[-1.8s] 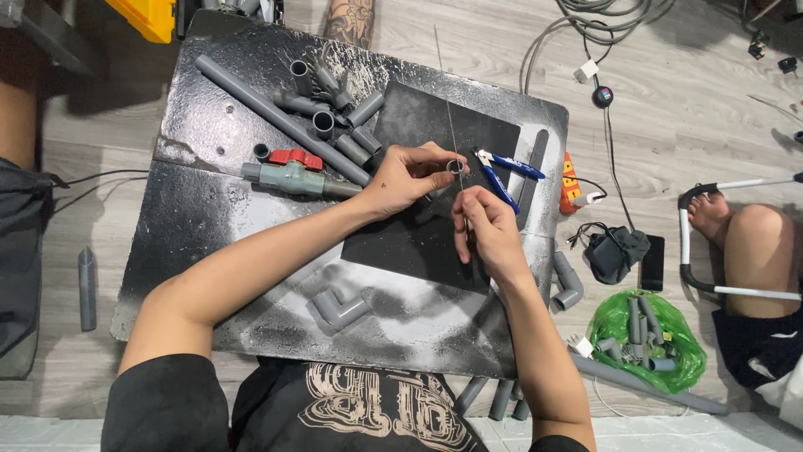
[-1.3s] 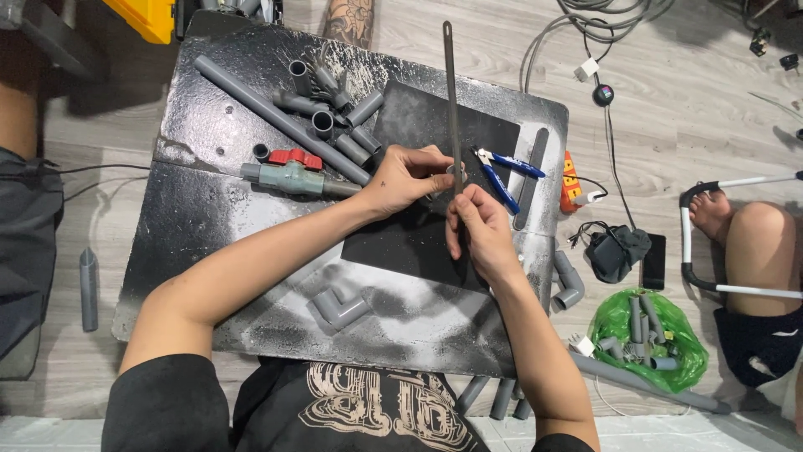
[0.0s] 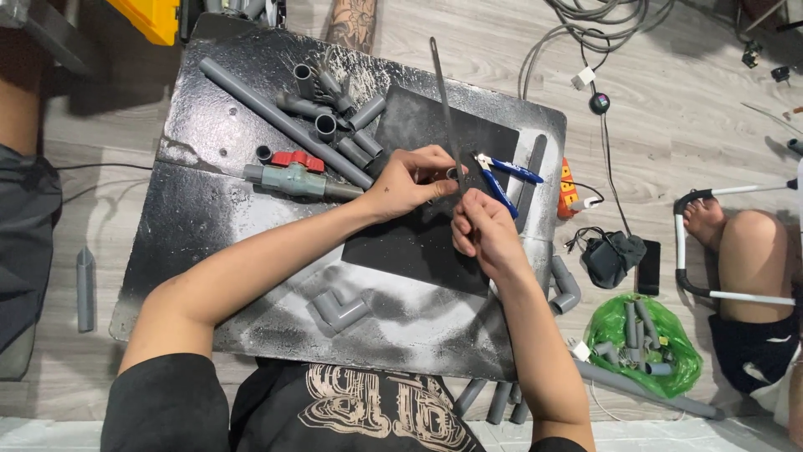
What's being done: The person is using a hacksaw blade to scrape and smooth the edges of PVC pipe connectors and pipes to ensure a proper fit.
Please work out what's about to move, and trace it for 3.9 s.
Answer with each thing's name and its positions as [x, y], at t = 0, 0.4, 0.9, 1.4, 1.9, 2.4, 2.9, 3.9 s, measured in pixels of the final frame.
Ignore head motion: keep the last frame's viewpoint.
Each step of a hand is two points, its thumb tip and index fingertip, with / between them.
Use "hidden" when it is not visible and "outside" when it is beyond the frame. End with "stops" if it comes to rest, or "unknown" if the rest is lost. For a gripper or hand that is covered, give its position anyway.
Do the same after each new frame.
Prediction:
hacksaw blade with taped handle: [455, 153] [471, 143] [472, 147] [459, 151] [456, 154] [455, 155] [462, 151] [450, 141]
short gray PVC pipe piece: [449, 177] [452, 170] [449, 168] [448, 166] [444, 162] [443, 156] [453, 173] [434, 151]
left hand: [458, 185]/[463, 164] [459, 178]/[465, 159] [456, 168]/[463, 154] [453, 170]/[457, 152] [452, 164]/[455, 145] [446, 158]/[452, 145] [461, 174]/[466, 162] [436, 148]/[441, 136]
right hand: [471, 193]/[462, 211] [482, 186]/[468, 194] [482, 189]/[463, 187] [474, 194]/[457, 189] [466, 201]/[453, 191] [465, 200]/[449, 196] [468, 197]/[452, 192] [456, 199]/[449, 193]

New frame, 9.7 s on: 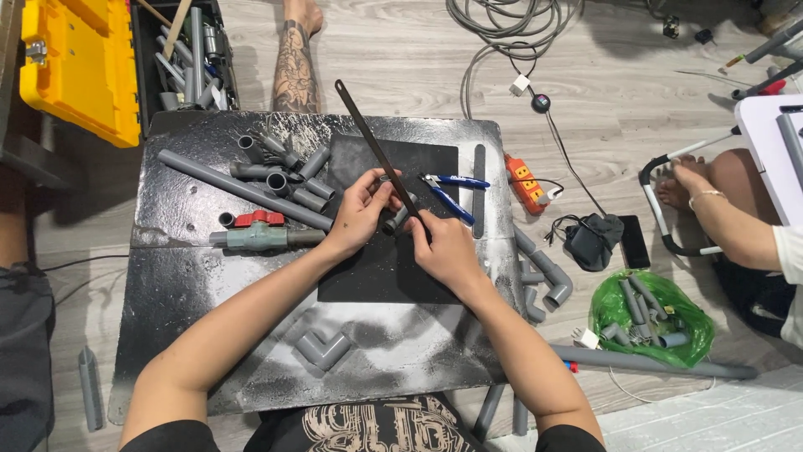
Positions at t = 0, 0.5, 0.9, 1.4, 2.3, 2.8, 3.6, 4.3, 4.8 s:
hacksaw blade with taped handle: [390, 173] [392, 163] [396, 164] [395, 163] [392, 168] [391, 163] [393, 156] [396, 156] [437, 134]
short gray PVC pipe piece: [383, 185] [395, 193] [396, 195] [396, 194] [392, 190] [394, 194] [401, 205] [404, 204] [396, 193]
left hand: [388, 182]/[400, 170] [401, 193]/[407, 182] [403, 194]/[407, 187] [401, 195]/[407, 186] [397, 189]/[407, 177] [399, 194]/[405, 184] [414, 204]/[411, 199] [413, 206]/[409, 198] [403, 193]/[411, 182]
right hand: [415, 215]/[416, 232] [415, 211]/[419, 235] [416, 211]/[417, 234] [417, 213]/[414, 231] [419, 215]/[412, 231] [418, 216]/[410, 226] [421, 213]/[413, 225] [421, 211]/[414, 228] [443, 202]/[429, 218]

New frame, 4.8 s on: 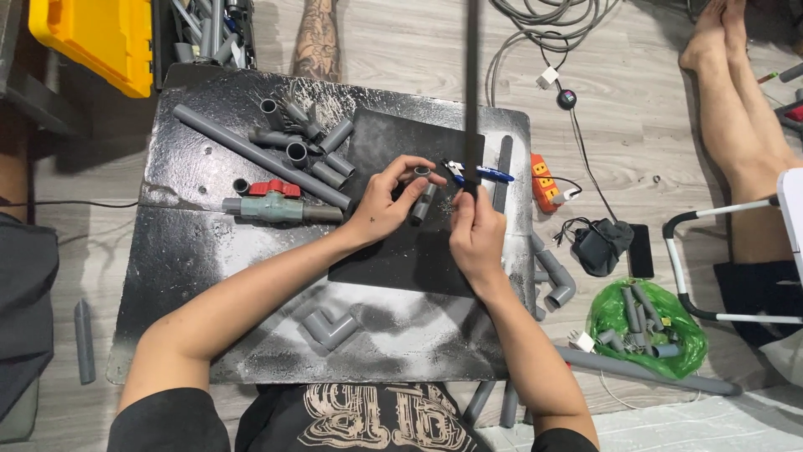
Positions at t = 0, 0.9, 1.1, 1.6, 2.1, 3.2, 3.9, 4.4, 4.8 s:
hacksaw blade with taped handle: [472, 119] [408, 141] [420, 141] [395, 151] [412, 137] [404, 144] stops
short gray PVC pipe piece: [419, 177] [403, 165] [403, 164] [396, 155] [399, 161] stops
left hand: [428, 178]/[436, 167] [406, 164]/[418, 146] [410, 165]/[413, 139] [404, 164]/[405, 145] [402, 162]/[406, 146] [398, 160]/[405, 149] [405, 162]/[410, 152] [406, 160]/[412, 145] [407, 162]/[407, 152]
right hand: [468, 192]/[451, 207] [438, 207]/[430, 218] [445, 201]/[433, 200] [432, 205]/[433, 197] [444, 197]/[440, 192] [443, 202]/[428, 212] stops

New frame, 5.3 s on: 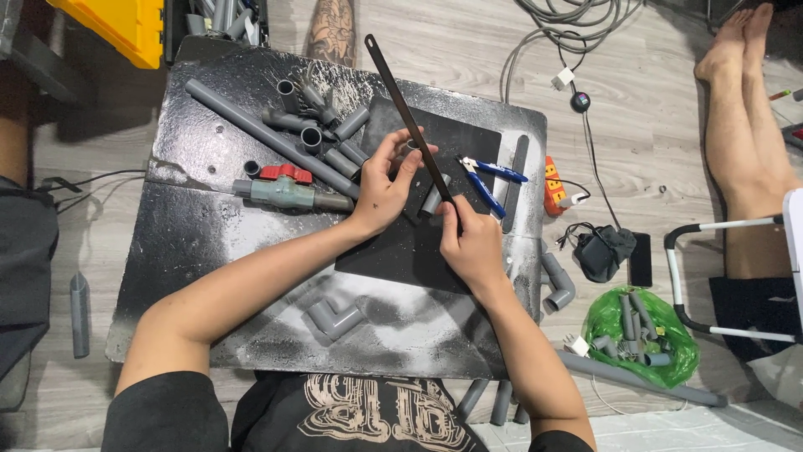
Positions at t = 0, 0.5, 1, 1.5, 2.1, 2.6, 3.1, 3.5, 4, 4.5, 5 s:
hacksaw blade with taped handle: [418, 138] [423, 138] [427, 140] [425, 146] [421, 145] [424, 177] [414, 179] stops
left hand: [418, 150]/[423, 130] [420, 152]/[428, 135] [422, 150]/[427, 137] [426, 154]/[429, 142] [431, 163]/[430, 149] [437, 168]/[436, 156] stops
right hand: [451, 204]/[441, 215] [452, 203]/[442, 224] [446, 203]/[447, 225] [453, 200]/[445, 199] [444, 203]/[443, 175] [455, 203]/[447, 163] stops

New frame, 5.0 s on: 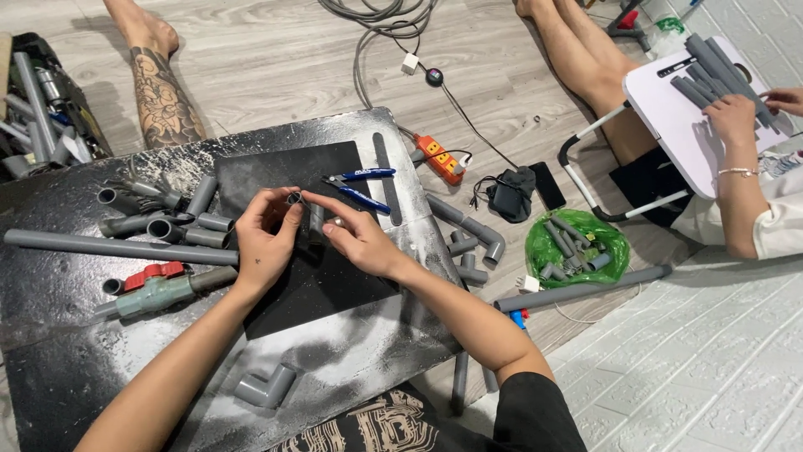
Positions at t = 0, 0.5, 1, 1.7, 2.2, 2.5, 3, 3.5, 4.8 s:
hacksaw blade with taped handle: [309, 211] [305, 210] [289, 199] [306, 234] [313, 247] stops
short gray PVC pipe piece: [294, 202] [291, 201] [288, 204] [293, 239] [300, 251] stops
paint-stained black lap table: [228, 285] [228, 285] [228, 285] [228, 285] [228, 285] [228, 285] [246, 292] [218, 292] [204, 318]
left hand: [302, 203]/[295, 195] [296, 201]/[292, 191] [294, 204]/[283, 185] [290, 243]/[277, 242] [239, 103]/[291, 108] [61, 45]/[176, 32] outside outside/[11, 358] outside
right hand: [329, 227]/[305, 194] [325, 228]/[302, 194] [327, 227]/[299, 196] [329, 247]/[314, 231] [262, 227]/[250, 167] [390, 109]/[377, 84] [449, 215]/[436, 212] [444, 195]/[437, 191] unknown

